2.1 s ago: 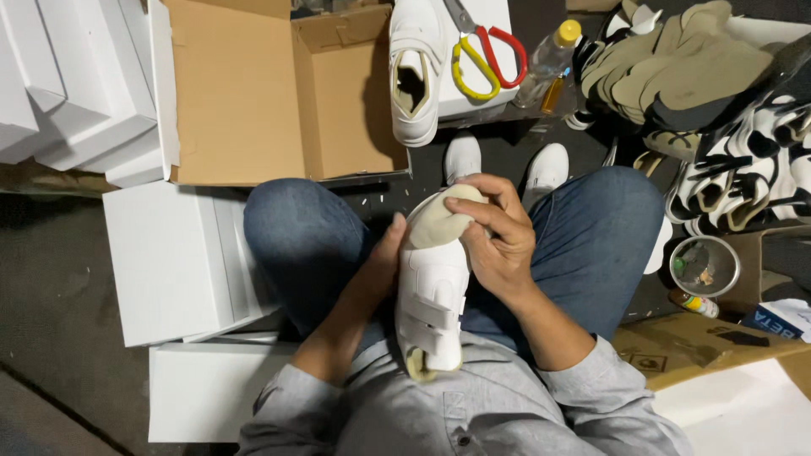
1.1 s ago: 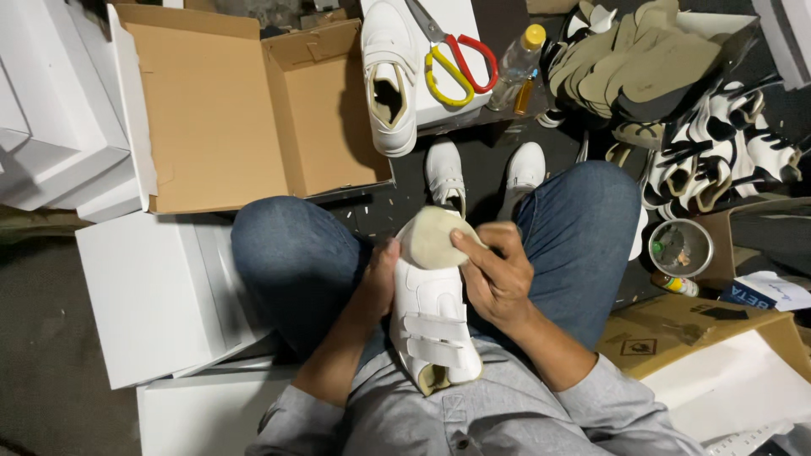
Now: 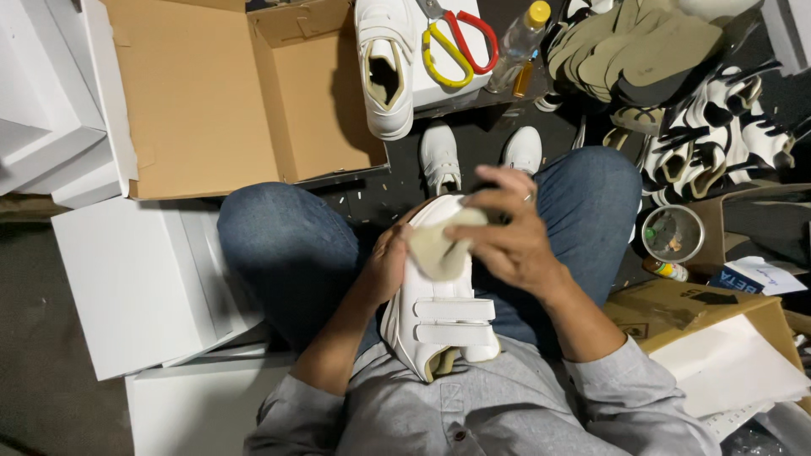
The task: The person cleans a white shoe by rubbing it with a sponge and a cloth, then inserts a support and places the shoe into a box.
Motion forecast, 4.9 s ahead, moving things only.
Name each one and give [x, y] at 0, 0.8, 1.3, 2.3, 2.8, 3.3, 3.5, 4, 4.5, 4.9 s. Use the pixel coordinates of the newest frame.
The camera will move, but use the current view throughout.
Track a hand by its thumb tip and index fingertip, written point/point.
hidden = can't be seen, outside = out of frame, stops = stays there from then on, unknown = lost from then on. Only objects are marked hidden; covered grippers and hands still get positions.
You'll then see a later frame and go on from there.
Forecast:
white velcro shoe: [437, 291] [438, 290] [429, 285] [432, 289] [434, 294] [437, 297] [436, 299] [438, 308] [438, 300] [435, 301]
small beige cleaning cloth: [441, 246] [449, 242] [485, 247] [450, 230] [428, 266] [460, 232] [446, 230] [411, 262] [463, 257] [461, 241]
left hand: [407, 230]/[435, 215] [412, 226]/[439, 210] [383, 235]/[408, 236] [394, 235]/[420, 244] [394, 233]/[404, 252] [397, 248]/[415, 234] [402, 246]/[422, 239] [405, 237]/[420, 246] [405, 238]/[432, 219] [388, 243]/[418, 230]
right hand: [466, 255]/[449, 242] [469, 248]/[458, 239] [475, 265]/[469, 258] [481, 245]/[472, 232] [462, 277]/[444, 267] [490, 238]/[479, 220] [480, 233]/[464, 214] [432, 265]/[419, 260] [487, 259]/[478, 234] [483, 237]/[471, 218]

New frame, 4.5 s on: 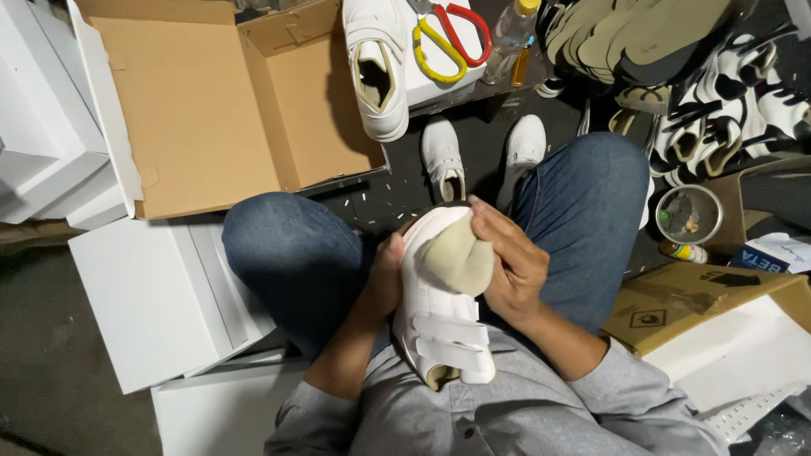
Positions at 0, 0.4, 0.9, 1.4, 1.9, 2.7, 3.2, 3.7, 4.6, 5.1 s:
white velcro shoe: [440, 299] [437, 300] [436, 305] [436, 303] [441, 299] [435, 288] [441, 292] [430, 287] [419, 290] [419, 298]
small beige cleaning cloth: [459, 256] [455, 240] [453, 254] [455, 253] [400, 255] [448, 265] [443, 273] [445, 241] [411, 220] [423, 273]
left hand: [403, 239]/[429, 218] [387, 244]/[417, 229] [396, 246]/[429, 223] [402, 244]/[432, 230] [400, 230]/[432, 230] [400, 230]/[425, 237] [414, 230]/[436, 218] [401, 221]/[434, 229] [376, 218]/[424, 208] [382, 223]/[428, 226]
right hand: [482, 256]/[472, 231] [477, 235]/[464, 216] [484, 252]/[471, 231] [482, 259]/[472, 238] [418, 252]/[403, 245] [471, 272]/[451, 262] [441, 273]/[441, 276] [462, 235]/[454, 223] [436, 214]/[431, 210] [449, 274]/[439, 275]

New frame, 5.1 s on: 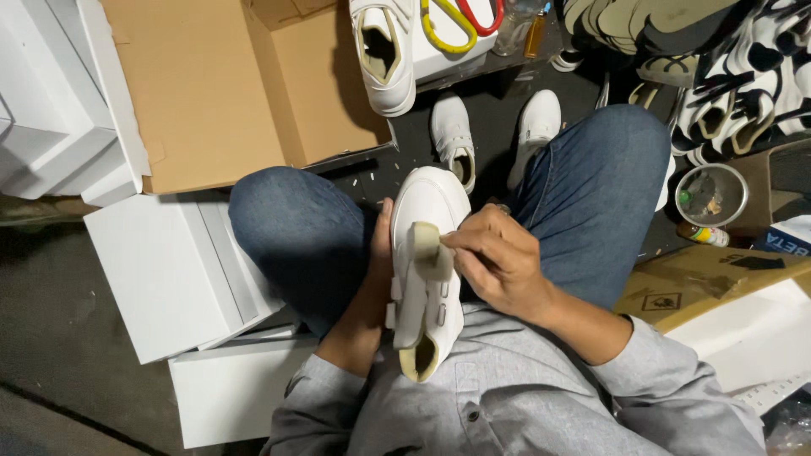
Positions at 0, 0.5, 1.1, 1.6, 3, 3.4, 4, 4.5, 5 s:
white velcro shoe: [426, 275] [432, 272] [429, 269] [440, 275] [445, 272] [454, 276] [453, 275] [440, 274] [457, 280]
small beige cleaning cloth: [430, 248] [431, 224] [433, 236] [422, 202] [450, 178] [410, 234] [435, 242] [456, 210] [443, 181]
left hand: [389, 199]/[436, 202] [401, 199]/[437, 217] [400, 186]/[433, 203] [423, 203]/[459, 210] [420, 205]/[435, 184] [406, 210]/[438, 194] [413, 205]/[446, 194] [398, 212]/[431, 193] [407, 224]/[417, 198]
right hand: [456, 250]/[445, 250] [458, 231]/[442, 228] [456, 241]/[438, 241] [450, 208]/[442, 213] [474, 198]/[468, 193] [434, 241]/[432, 242] [457, 242]/[452, 243] [482, 219]/[469, 211] [464, 180]/[461, 177]

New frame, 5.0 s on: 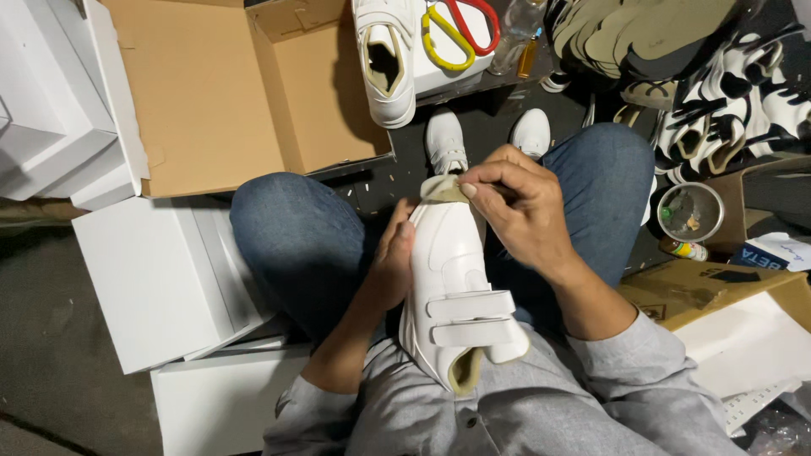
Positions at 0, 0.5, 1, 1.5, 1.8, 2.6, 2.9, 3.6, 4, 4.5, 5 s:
white velcro shoe: [452, 289] [459, 290] [467, 291] [471, 291] [471, 284] [435, 277] [432, 272] [452, 281] [501, 303] [505, 295] [506, 296]
small beige cleaning cloth: [445, 190] [443, 203] [457, 194] [444, 217] [450, 233] [455, 243] [450, 221] [467, 246] [544, 277] [524, 268] [520, 280]
left hand: [405, 233]/[414, 208] [404, 239]/[425, 216] [408, 236]/[443, 206] [413, 230]/[447, 213] [429, 209]/[460, 205] [405, 202]/[461, 223] [414, 204]/[476, 231] [434, 239]/[475, 263] [495, 251]/[500, 264] [490, 316]/[480, 261] [492, 311]/[485, 287]
right hand: [465, 190]/[462, 187] [460, 202]/[459, 204] [472, 198]/[476, 202] [470, 225]/[473, 230] [466, 238]/[469, 241] [475, 261]/[471, 255] [469, 242]/[464, 235] [482, 262]/[476, 260] [561, 298]/[553, 300] [547, 294]/[531, 286] [541, 292]/[531, 292]

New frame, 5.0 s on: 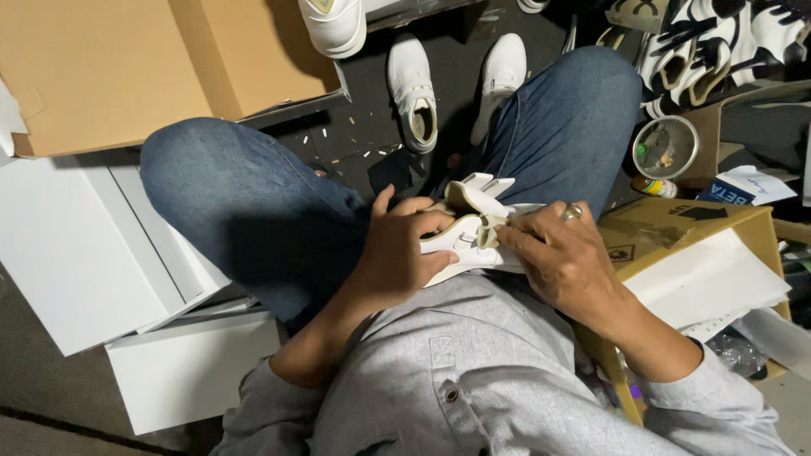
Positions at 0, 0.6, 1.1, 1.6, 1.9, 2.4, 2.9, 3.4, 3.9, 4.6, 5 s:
white velcro shoe: [474, 250] [478, 243] [477, 246] [479, 249] [481, 249] [483, 247] [478, 240] [487, 219] [503, 214] [520, 216] [552, 205]
small beige cleaning cloth: [489, 233] [447, 220] [471, 230] [466, 229] [475, 235] [485, 228] [537, 213] [513, 197] [440, 261] [622, 170] [638, 158]
left hand: [459, 267]/[452, 241] [457, 260]/[444, 248] [457, 260]/[454, 242] [460, 263]/[455, 245] [457, 261]/[454, 244] [458, 267]/[459, 236] [451, 232]/[449, 237] [456, 200]/[459, 222] [457, 204]/[466, 221] [507, 224]/[491, 223] [538, 234]/[513, 232]
right hand: [511, 245]/[501, 245] [473, 246]/[454, 246] [496, 251]/[481, 243] [491, 248]/[471, 248] [504, 245]/[483, 244] [509, 247]/[489, 244] [567, 235]/[546, 231] [509, 241]/[495, 234] [459, 279]/[447, 279] [628, 189]/[619, 173] [638, 177]/[634, 179]

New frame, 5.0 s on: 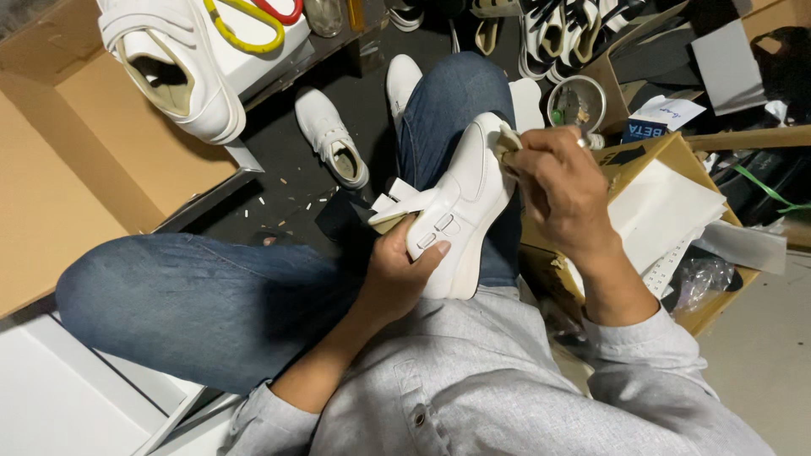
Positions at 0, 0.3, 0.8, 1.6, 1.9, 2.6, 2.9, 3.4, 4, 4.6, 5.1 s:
white velcro shoe: [456, 213] [462, 208] [466, 215] [449, 214] [447, 214] [438, 217] [442, 214] [445, 209] [464, 200] [476, 198] [481, 197]
small beige cleaning cloth: [508, 149] [499, 210] [485, 66] outside outside [584, 91] [654, 132] [625, 131] [586, 130] [517, 185] [524, 186]
clear plastic bottle with yellow cap: [324, 15] [324, 15] [324, 15] outside outside [584, 50] [662, 72] [533, 170] [545, 159] [553, 131] [553, 131]
left hand: [453, 244]/[433, 249] [453, 244]/[433, 245] [454, 264]/[449, 230] [437, 261]/[434, 237] [433, 260]/[430, 235] [424, 258]/[421, 227] [437, 253]/[419, 243] [399, 235]/[384, 258] [479, 209]/[476, 144] [495, 209]/[496, 146] [499, 208]/[502, 146]
right hand: [516, 165]/[512, 169] [511, 234]/[497, 233] [489, 52]/[490, 42] outside outside unknown

